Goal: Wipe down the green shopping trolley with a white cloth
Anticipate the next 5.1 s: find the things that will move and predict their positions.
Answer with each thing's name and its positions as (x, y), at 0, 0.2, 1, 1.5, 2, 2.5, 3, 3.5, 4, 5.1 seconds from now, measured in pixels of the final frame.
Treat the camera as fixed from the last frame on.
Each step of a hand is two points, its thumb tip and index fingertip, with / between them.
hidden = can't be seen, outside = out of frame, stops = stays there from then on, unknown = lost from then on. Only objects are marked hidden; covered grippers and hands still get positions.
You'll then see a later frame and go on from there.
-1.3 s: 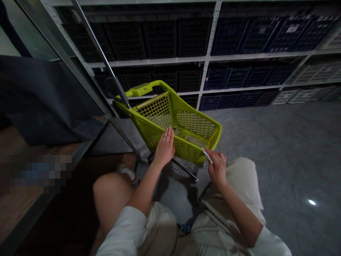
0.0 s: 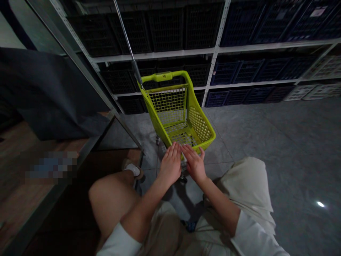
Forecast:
white cloth: (183, 146) (196, 147) (209, 140) (187, 148) (197, 146) (199, 143) (212, 140) (193, 146) (194, 146) (203, 141)
right hand: (191, 161)/(180, 147) (207, 155)/(196, 144) (216, 152)/(206, 139) (198, 161)/(185, 149) (201, 158)/(194, 143) (211, 154)/(200, 141) (218, 148)/(210, 137) (198, 159)/(191, 144) (205, 158)/(195, 145) (212, 153)/(202, 141)

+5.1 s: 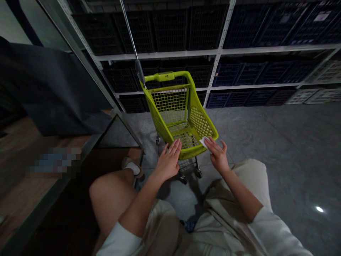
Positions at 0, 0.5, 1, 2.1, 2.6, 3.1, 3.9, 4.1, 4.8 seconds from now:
white cloth: (204, 142) (189, 145) (209, 138) (211, 137) (186, 146) (213, 137) (188, 148) (209, 140) (184, 149)
right hand: (213, 154)/(203, 141) (194, 160)/(186, 145) (217, 151)/(208, 139) (218, 149)/(211, 136) (189, 162)/(180, 148) (219, 148)/(212, 136) (201, 157)/(189, 146) (218, 151)/(208, 138) (194, 162)/(183, 149)

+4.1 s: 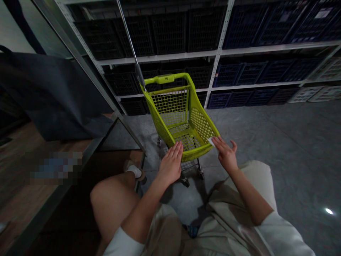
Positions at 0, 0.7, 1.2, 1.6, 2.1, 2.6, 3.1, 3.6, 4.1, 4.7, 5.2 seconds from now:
white cloth: (211, 142) (185, 152) (214, 141) (185, 149) (211, 139) (185, 148) (214, 140) (185, 148) (208, 143) (184, 148) (212, 141)
right hand: (220, 153)/(209, 140) (195, 165)/(184, 151) (219, 151)/(213, 138) (190, 165)/(180, 150) (221, 152)/(212, 138) (191, 165)/(182, 150) (222, 152)/(213, 138) (193, 164)/(184, 149) (218, 154)/(207, 142) (190, 164)/(181, 149) (221, 152)/(211, 140)

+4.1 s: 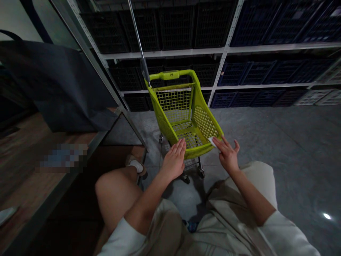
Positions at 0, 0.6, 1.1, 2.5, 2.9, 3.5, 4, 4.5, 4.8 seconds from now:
white cloth: (212, 141) (187, 144) (215, 139) (209, 141) (188, 147) (216, 138) (188, 147) (218, 138) (194, 147)
right hand: (221, 153)/(211, 140) (192, 161)/(184, 146) (224, 151)/(215, 138) (214, 155)/(207, 140) (195, 162)/(185, 149) (223, 150)/(215, 137) (195, 161)/(184, 149) (225, 147)/(218, 136) (199, 158)/(192, 145)

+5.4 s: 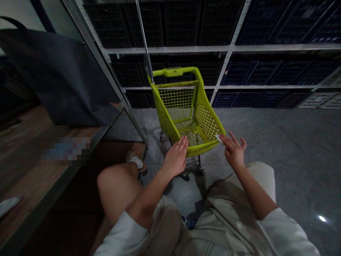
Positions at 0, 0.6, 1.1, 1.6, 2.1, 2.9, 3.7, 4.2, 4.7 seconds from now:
white cloth: (218, 138) (190, 145) (219, 137) (190, 144) (218, 138) (212, 140) (192, 146) (217, 140) (189, 146)
right hand: (226, 149)/(217, 137) (196, 160)/(186, 145) (228, 148)/(219, 135) (194, 160)/(184, 145) (226, 149)/(218, 137) (220, 152)/(212, 140) (203, 158)/(193, 146) (220, 149)/(215, 138) (199, 158)/(188, 145)

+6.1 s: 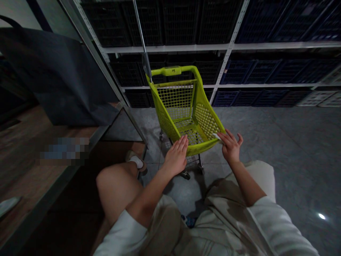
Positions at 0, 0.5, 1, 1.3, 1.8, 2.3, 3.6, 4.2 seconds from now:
white cloth: (216, 136) (189, 142) (209, 139) (216, 135) (216, 136) (217, 136) (218, 136) (195, 142)
left hand: (184, 159)/(189, 140) (182, 159)/(187, 139) (183, 160)/(188, 141) (184, 160)/(189, 140) (181, 159)/(187, 139) (183, 160)/(188, 140) (178, 153)/(186, 137) (161, 141)/(166, 126)
right hand: (224, 144)/(216, 135) (194, 154)/(186, 142) (220, 148)/(208, 137) (222, 146)/(215, 134) (192, 157)/(184, 141) (225, 147)/(216, 135) (222, 141)/(215, 135) (198, 144)/(193, 140)

